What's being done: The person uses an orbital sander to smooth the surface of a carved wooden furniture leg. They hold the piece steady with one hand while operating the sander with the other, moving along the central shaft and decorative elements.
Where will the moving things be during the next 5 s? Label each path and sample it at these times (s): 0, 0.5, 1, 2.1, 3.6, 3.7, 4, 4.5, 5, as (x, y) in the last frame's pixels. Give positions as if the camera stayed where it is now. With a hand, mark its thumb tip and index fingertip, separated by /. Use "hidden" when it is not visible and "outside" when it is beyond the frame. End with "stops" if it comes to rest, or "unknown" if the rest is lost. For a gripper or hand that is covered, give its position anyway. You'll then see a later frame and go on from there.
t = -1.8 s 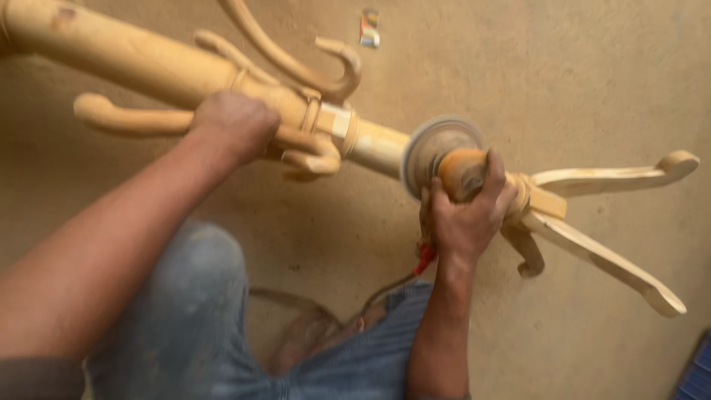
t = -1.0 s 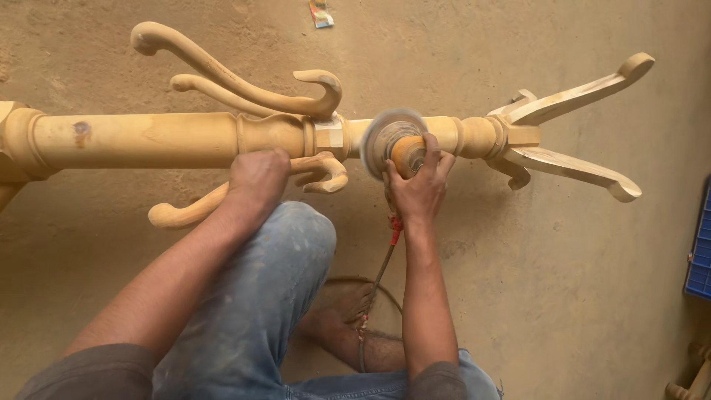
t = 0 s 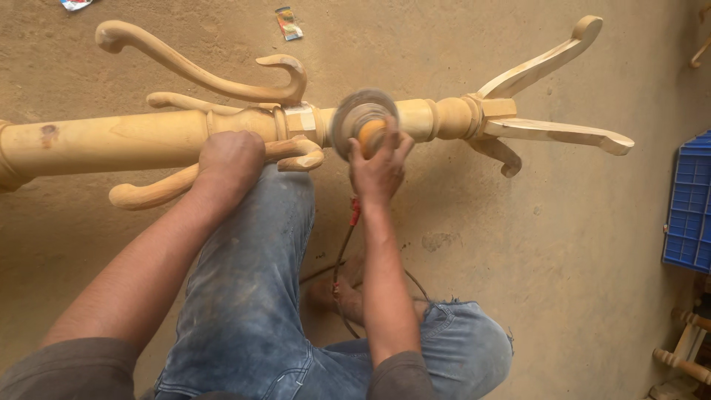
carved wooden coat stand: (287, 124) (286, 126) (282, 129) (282, 116) (287, 115) (287, 117) (286, 117) (283, 122) (268, 132)
orange orbital sander with hose: (370, 130) (422, 134) (432, 120) (342, 80) (351, 88) (354, 92) (422, 108) (439, 113) (418, 138)
left hand: (251, 145)/(251, 150) (251, 149)/(249, 152) (240, 157)/(237, 158) (254, 138)/(256, 144) (255, 144)/(258, 148) (256, 144)/(257, 148) (255, 144)/(257, 149) (249, 144)/(250, 150) (229, 159)/(225, 161)
right hand: (355, 145)/(389, 117) (407, 140)/(454, 124) (414, 124)/(463, 96) (345, 76)/(353, 34) (351, 104)/(371, 52) (356, 112)/(375, 60) (409, 113)/(447, 74) (420, 122)/(469, 90) (399, 142)/(444, 123)

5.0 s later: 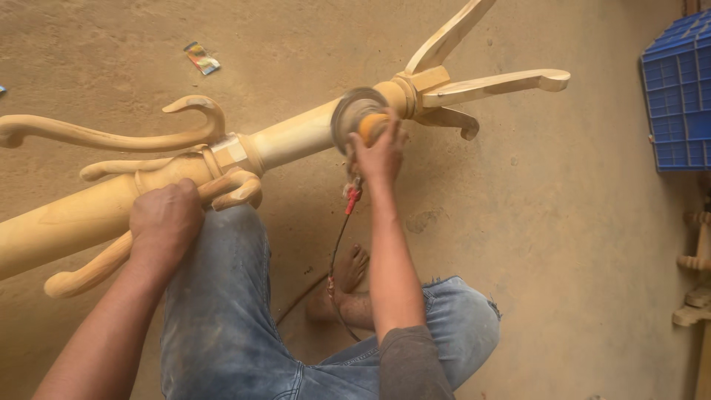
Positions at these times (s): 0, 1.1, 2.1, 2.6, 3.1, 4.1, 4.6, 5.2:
carved wooden coat stand: (218, 161) (224, 154) (236, 146) (237, 137) (233, 128) (233, 132) (227, 143) (219, 159)
orange orbital sander with hose: (367, 124) (372, 94) (322, 83) (313, 82) (297, 79) (311, 91) (287, 110) (313, 139)
left hand: (185, 199)/(183, 201) (194, 188)/(196, 192) (213, 177)/(217, 178) (216, 174)/(221, 177) (217, 165)/(221, 169) (218, 168)/(223, 173) (203, 180)/(209, 186) (186, 195)/(187, 200)
right hand: (350, 133)/(387, 102) (358, 101)/(395, 66) (310, 86)/(322, 35) (306, 89)/(311, 30) (299, 85)/(298, 34) (318, 100)/(328, 51) (293, 128)/(304, 80) (303, 156)/(327, 114)

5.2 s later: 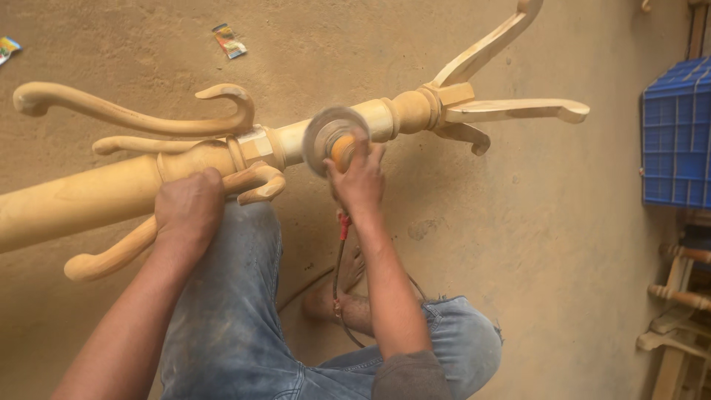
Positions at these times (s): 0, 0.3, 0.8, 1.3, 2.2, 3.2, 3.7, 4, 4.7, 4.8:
carved wooden coat stand: (242, 152) (238, 154) (230, 157) (225, 156) (229, 156) (237, 150) (244, 143) (251, 141) (255, 137) (256, 136)
orange orbital sander with hose: (339, 144) (349, 136) (300, 136) (330, 152) (387, 161) (323, 157) (345, 110) (382, 96) (372, 83) (361, 85)
left hand: (207, 184)/(206, 190) (201, 187)/(201, 192) (195, 192)/(193, 195) (196, 196)/(189, 196) (198, 193)/(193, 193) (201, 184)/(199, 191) (212, 174)/(213, 177) (221, 166)/(224, 173) (228, 162)/(231, 167) (229, 165)/(231, 170)
right hand: (326, 160)/(356, 122) (341, 151)/(377, 111) (298, 152)/(317, 107) (314, 163)/(352, 136) (382, 146)/(417, 155) (306, 168)/(348, 140) (344, 124)/(362, 75) (374, 107)/(400, 57) (360, 86)/(379, 38) (351, 88)/(368, 41)

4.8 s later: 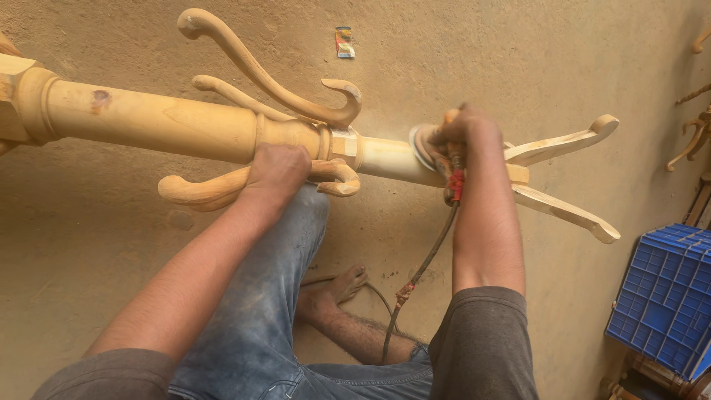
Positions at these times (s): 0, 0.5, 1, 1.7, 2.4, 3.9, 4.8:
carved wooden coat stand: (330, 144) (327, 146) (320, 149) (316, 148) (313, 174) (310, 214) (305, 223)
orange orbital sander with hose: (437, 141) (456, 163) (434, 183) (466, 192) (529, 243) (383, 227) (432, 240)
left hand: (296, 158)/(295, 163) (295, 158)/(294, 163) (283, 162)/(282, 168) (281, 160)/(277, 164) (272, 204)/(273, 198) (261, 258)/(259, 253) (256, 273)/(253, 264)
right hand: (430, 141)/(458, 108) (442, 169)/(481, 140) (416, 186)/(466, 163) (452, 194)/(494, 192) (518, 244)/(568, 260) (369, 240)/(397, 208) (419, 243)/(461, 231)

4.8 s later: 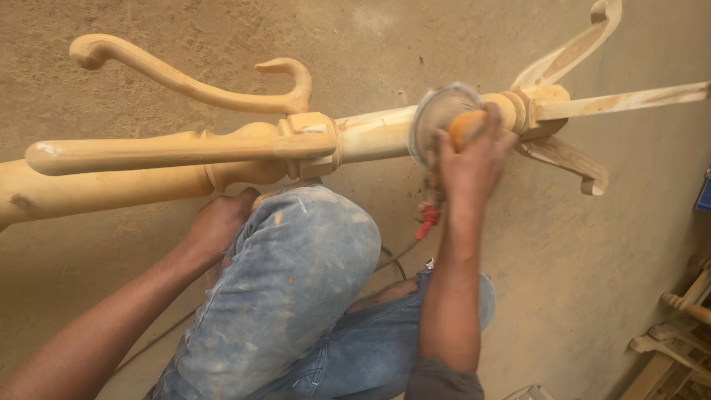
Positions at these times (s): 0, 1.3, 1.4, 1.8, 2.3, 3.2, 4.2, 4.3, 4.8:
carved wooden coat stand: (298, 147) (283, 173) (281, 173) (288, 173) (281, 166) (293, 178) (279, 176) (278, 175) (291, 176)
orange orbital sander with hose: (455, 127) (385, 178) (380, 187) (446, 168) (467, 165) (422, 178) (462, 170) (421, 179) (459, 155)
left hand: (257, 214)/(254, 205) (251, 255)/(243, 250) (222, 275)/(209, 269) (164, 236)/(137, 228) (137, 223)/(113, 229) (154, 233)/(143, 250) (147, 226)/(128, 241) (144, 228)/(125, 243) (148, 228)/(134, 242)
right hand: (439, 135)/(492, 103) (369, 195)/(398, 155) (363, 205)/(392, 168) (431, 180)/(474, 152) (448, 170)/(497, 143) (414, 198)/(440, 157) (448, 181)/(494, 158) (405, 194)/(443, 162) (443, 171)/(476, 134)

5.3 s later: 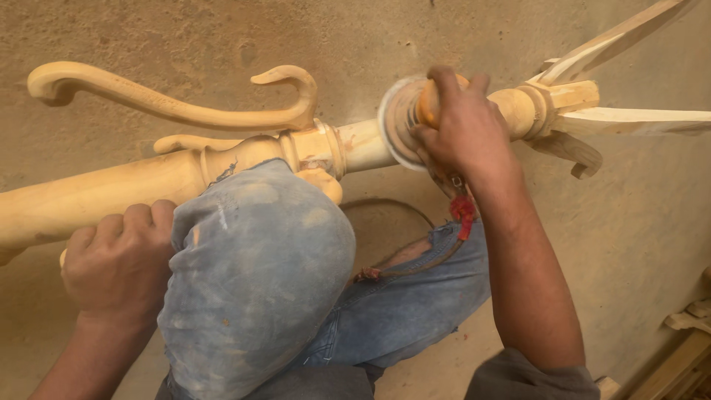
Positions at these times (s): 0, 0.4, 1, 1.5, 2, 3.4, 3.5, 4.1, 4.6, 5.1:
carved wooden coat stand: (298, 151) (300, 157) (300, 157) (303, 154) (306, 153) (298, 157) (297, 159) (281, 158) (285, 180) (247, 95)
orange orbital sander with hose: (420, 114) (364, 113) (393, 175) (438, 121) (467, 106) (400, 169) (396, 182) (557, 199) (582, 269) (555, 261)
left hand: (145, 223)/(144, 239) (156, 224)/(151, 247) (149, 226)/(138, 246) (139, 221)/(137, 248) (147, 230)/(151, 253) (130, 237)/(127, 260) (127, 245)/(121, 262) (146, 251)/(132, 238) (220, 198)/(203, 177) (153, 91)/(118, 73)
right hand: (413, 134)/(430, 72) (365, 128)/(368, 66) (384, 206)/(394, 156) (428, 138)/(462, 82) (458, 120)/(496, 62) (381, 191)/(422, 153) (380, 202)/(421, 169) (539, 207)/(596, 219) (570, 273)/(624, 287) (541, 264)/(596, 277)

